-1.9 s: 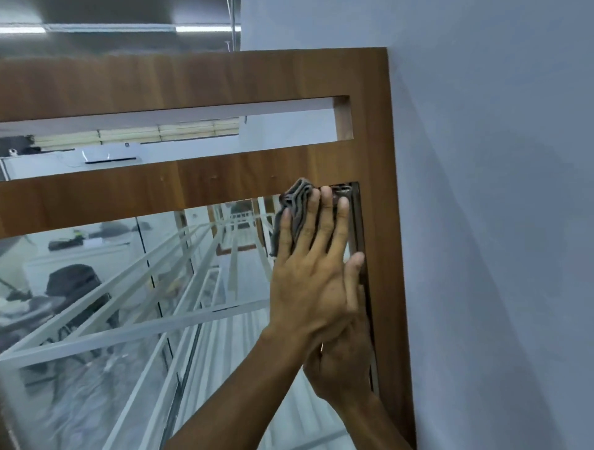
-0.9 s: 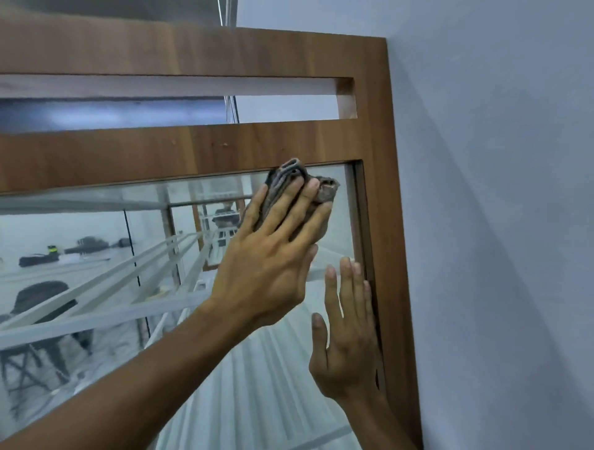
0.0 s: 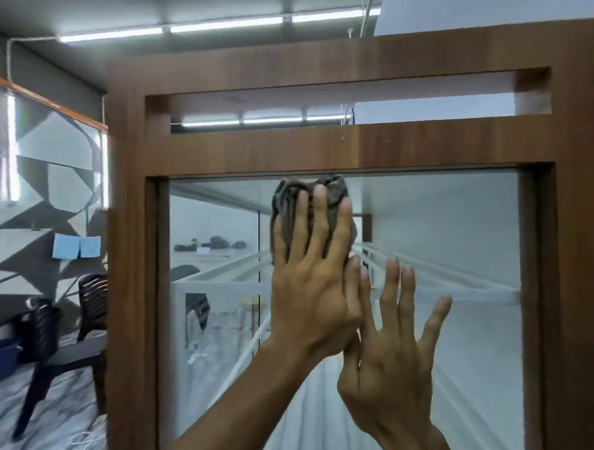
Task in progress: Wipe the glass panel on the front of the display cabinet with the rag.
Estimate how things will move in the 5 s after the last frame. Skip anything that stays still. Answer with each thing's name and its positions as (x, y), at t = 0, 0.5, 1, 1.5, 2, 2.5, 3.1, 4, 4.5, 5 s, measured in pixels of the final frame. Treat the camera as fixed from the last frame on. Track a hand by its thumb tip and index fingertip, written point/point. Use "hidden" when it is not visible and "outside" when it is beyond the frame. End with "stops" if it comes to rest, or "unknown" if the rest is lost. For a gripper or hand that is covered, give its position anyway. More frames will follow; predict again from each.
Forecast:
grey rag: (311, 210) (215, 213) (187, 226) (287, 220) (350, 253) (433, 308) (478, 317) (180, 333) (261, 335) (356, 380)
left hand: (352, 252)/(341, 197) (241, 248)/(234, 199) (224, 250)/(201, 204) (320, 257)/(313, 200) (373, 290)/(382, 236) (449, 354)/(471, 294) (495, 358)/(520, 306) (217, 357)/(192, 308) (296, 363)/(284, 312) (382, 418)/(389, 358)
right hand: (358, 319)/(379, 267) (280, 327)/(287, 270) (276, 339)/(284, 281) (302, 343)/(326, 290) (344, 382)/(360, 323) (430, 437)/(450, 369) outside/(469, 407) outside/(259, 400) outside/(308, 423) (386, 444)/(401, 377)

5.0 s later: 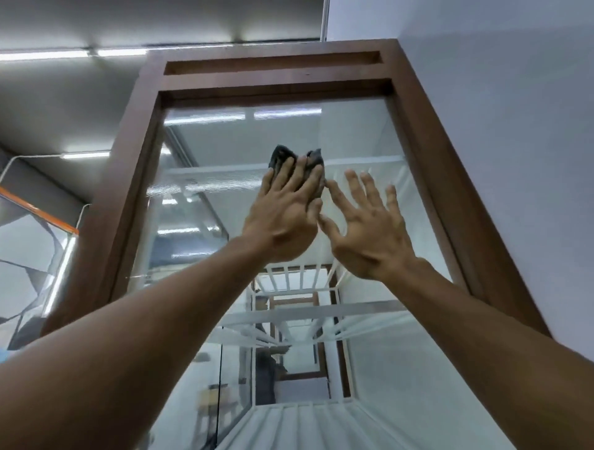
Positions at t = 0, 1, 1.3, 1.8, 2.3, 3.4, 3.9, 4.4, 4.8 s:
grey rag: (296, 171) (392, 150) (331, 168) (201, 171) (173, 182) (400, 170) (332, 194) (188, 200) (181, 225)
left hand: (318, 196)/(317, 159) (421, 171)/(413, 141) (348, 191)/(351, 158) (222, 192)/(218, 158) (204, 195)/(188, 163) (424, 197)/(420, 161) (353, 222)/(353, 182) (212, 228)/(207, 186) (204, 257)/(202, 210)
right hand: (323, 213)/(328, 174) (392, 247)/(407, 203) (354, 240)/(361, 196) (268, 216)/(281, 175) (264, 237)/(275, 190) (402, 282)/(421, 234) (349, 285)/(357, 234) (253, 285)/(265, 231) (249, 272)/(252, 220)

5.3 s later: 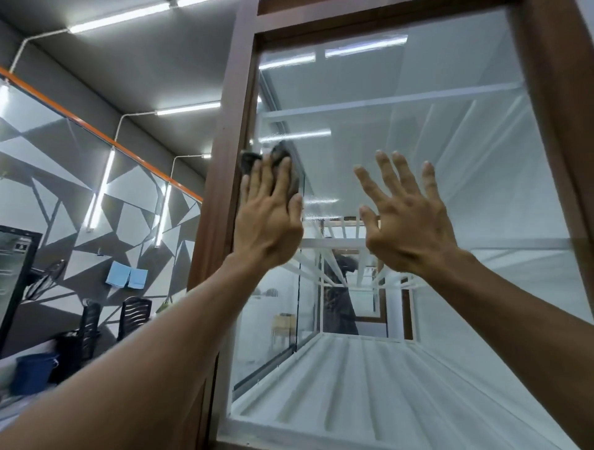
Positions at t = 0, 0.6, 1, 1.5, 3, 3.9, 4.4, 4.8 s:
grey rag: (267, 168) (394, 190) (478, 164) (501, 179) (418, 248) (555, 230) (568, 298) (582, 365)
left hand: (294, 193)/(280, 156) (422, 226)/(417, 177) (501, 201)/(506, 154) (524, 218)/(531, 173) (438, 299)/(441, 245) outside/(591, 227) outside outside
right hand: (363, 206)/(362, 160) (437, 211)/(441, 164) (510, 244)/(530, 196) (518, 261)/(538, 214) (465, 279)/(477, 230) (538, 375)/(570, 323) outside/(585, 399) outside

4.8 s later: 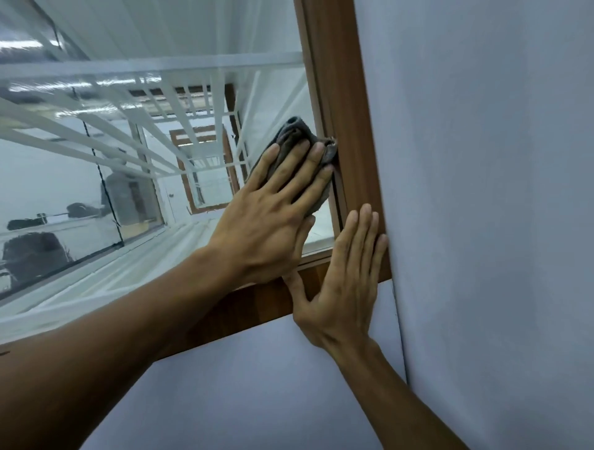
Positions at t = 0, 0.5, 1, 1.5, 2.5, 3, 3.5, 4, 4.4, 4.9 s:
grey rag: (297, 159) (312, 219) (285, 213) (202, 132) (124, 198) (74, 287) (113, 276) (63, 280) outside outside
left hand: (314, 212)/(327, 159) (308, 259)/(343, 229) (278, 252)/(308, 219) (223, 189)/(228, 129) (148, 253)/(150, 194) (59, 339)/(116, 293) (101, 328)/(147, 286) (54, 329)/(97, 280) outside outside
right hand: (287, 258)/(357, 214) (301, 267)/(363, 217) (298, 255)/(345, 208) (242, 239)/(281, 178) (152, 271)/(179, 205) (127, 319)/(199, 234) (132, 312)/(220, 225) (104, 322)/(160, 226) (4, 333)/(11, 241) outside

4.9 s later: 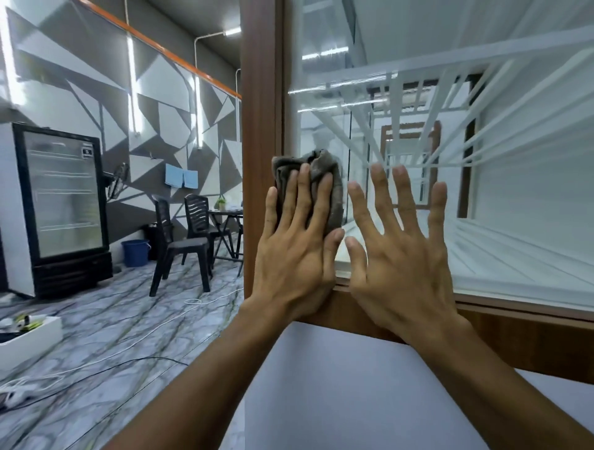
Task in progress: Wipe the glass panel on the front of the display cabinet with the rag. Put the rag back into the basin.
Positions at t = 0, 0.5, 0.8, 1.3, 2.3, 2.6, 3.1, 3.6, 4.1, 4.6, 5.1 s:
grey rag: (307, 188) (316, 225) (315, 240) (145, 331) (85, 238) (111, 226) (181, 209) (246, 199) (279, 196) (307, 196) (322, 197)
left hand: (333, 224)/(319, 172) (344, 263)/(329, 210) (316, 269)/(315, 243) (161, 329)/(161, 321) (80, 236)/(74, 243) (106, 223)/(108, 229) (180, 208)/(178, 211) (244, 199)/(243, 200) (279, 197)/(278, 197) (307, 194)/(308, 195) (319, 198)/(323, 196)
right hand: (351, 232)/(361, 173) (363, 224)/(370, 166) (349, 258)/(355, 189) (155, 333)/(135, 323) (134, 225)/(136, 238) (149, 223)/(150, 235) (198, 213)/(203, 223) (254, 203)/(257, 210) (284, 201)/(286, 204) (309, 197)/(309, 198) (325, 198)/(324, 199)

